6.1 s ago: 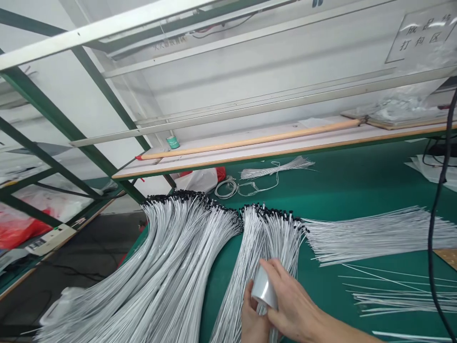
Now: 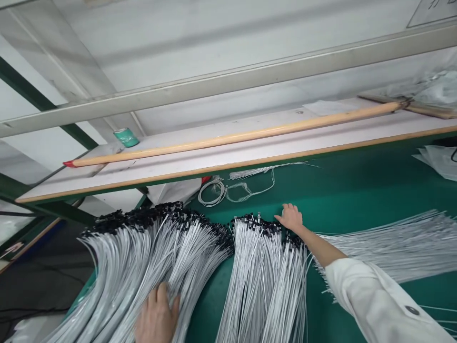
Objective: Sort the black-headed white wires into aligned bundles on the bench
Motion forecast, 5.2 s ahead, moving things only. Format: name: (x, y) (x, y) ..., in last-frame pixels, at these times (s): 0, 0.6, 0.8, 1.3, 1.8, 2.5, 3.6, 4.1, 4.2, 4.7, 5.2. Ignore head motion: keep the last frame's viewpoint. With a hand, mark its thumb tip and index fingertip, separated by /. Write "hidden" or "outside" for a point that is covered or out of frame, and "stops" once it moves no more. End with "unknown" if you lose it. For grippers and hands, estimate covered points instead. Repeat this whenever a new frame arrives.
small bunch of black-headed white wires: hidden hidden hidden hidden (291, 287) hidden (302, 306) (298, 302) (297, 301) (294, 298) (291, 289)
left hand: (177, 293)/(169, 285) (287, 329)/(277, 300) (286, 329)/(270, 296) (257, 303)/(245, 291) (263, 296)/(261, 287) (272, 269)/(271, 272) (270, 283)/(266, 279) (266, 281)/(255, 271) (269, 280)/(255, 272) (274, 294)/(269, 276) (272, 284)/(265, 273)
right hand: (277, 215)/(282, 205) (304, 295)/(307, 289) (282, 287)/(282, 279) (268, 275)/(279, 287) (283, 283)/(281, 291) (277, 283)/(277, 289) (295, 272)/(296, 278) unknown

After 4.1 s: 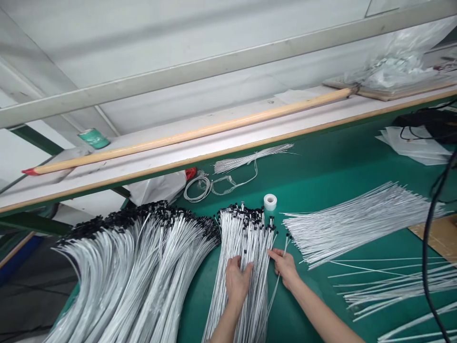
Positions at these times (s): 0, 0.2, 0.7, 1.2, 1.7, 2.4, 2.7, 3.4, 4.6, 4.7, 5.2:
small bunch of black-headed white wires: (277, 275) (276, 274) (273, 272) (271, 265) (267, 264) (266, 261) (263, 266) (262, 264) (264, 300) (264, 301) (255, 293)
handful of black-headed white wires: hidden hidden hidden hidden hidden (246, 261) (242, 261) (224, 261) (205, 320) (204, 321) (199, 318)
left hand: (250, 262)/(241, 256) (252, 260)/(240, 257) (257, 272)/(253, 258) (254, 263)/(249, 255) (255, 264)/(254, 265) (265, 241)/(249, 235) (250, 239)/(247, 236) (235, 238)/(236, 238) (226, 307)/(230, 286) (225, 306)/(230, 285) (224, 302)/(221, 274)

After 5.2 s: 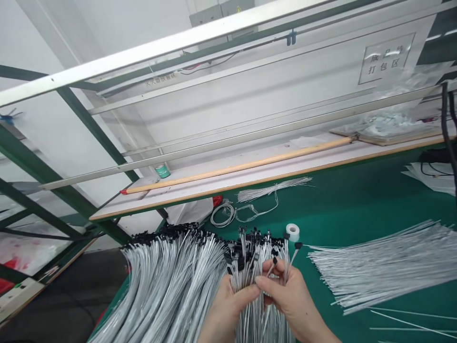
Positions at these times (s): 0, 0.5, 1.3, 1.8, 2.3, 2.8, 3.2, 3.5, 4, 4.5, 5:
small bunch of black-headed white wires: (285, 284) (288, 278) (281, 276) (286, 274) (284, 274) (281, 276) (280, 276) (280, 277) (278, 275) (283, 276) (282, 277)
handful of black-headed white wires: (244, 294) (239, 285) (242, 288) (239, 284) stops
left hand: (262, 283)/(258, 268) (255, 275)/(256, 272) (256, 276)/(253, 269) (254, 273)/(254, 264) (250, 273)/(248, 262) (248, 273)/(249, 262) (250, 274)/(249, 260) (249, 274)/(249, 261) (255, 275)/(260, 265) (251, 273)/(252, 262) (250, 272)/(252, 268)
right hand: (258, 273)/(264, 273) (265, 263)/(265, 276) (256, 258)/(259, 268) (261, 257)/(268, 275) (264, 256)/(264, 267) (269, 254)/(270, 272) (258, 258)/(267, 273) (259, 258)/(269, 271) (255, 260)/(259, 262) (261, 257)/(261, 265) (264, 257)/(268, 266)

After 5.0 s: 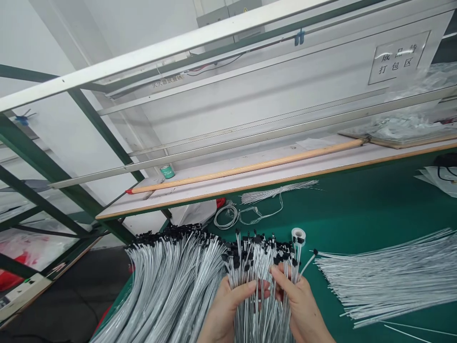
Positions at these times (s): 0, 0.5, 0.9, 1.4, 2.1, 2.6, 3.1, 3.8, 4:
left hand: (257, 280)/(259, 275) (257, 278)/(256, 275) (263, 280)/(266, 270) (257, 276)/(254, 271) (256, 277)/(255, 274) (260, 279)/(263, 276) (256, 277)/(255, 276) (263, 279)/(268, 276) (264, 279)/(267, 277)
right hand: (271, 264)/(275, 273) (285, 261)/(277, 276) (263, 260)/(270, 267) (276, 261)/(279, 284) (266, 267)/(268, 277) (259, 269)/(263, 277) (268, 269)/(275, 276) (260, 266)/(268, 277) (261, 267)/(270, 279)

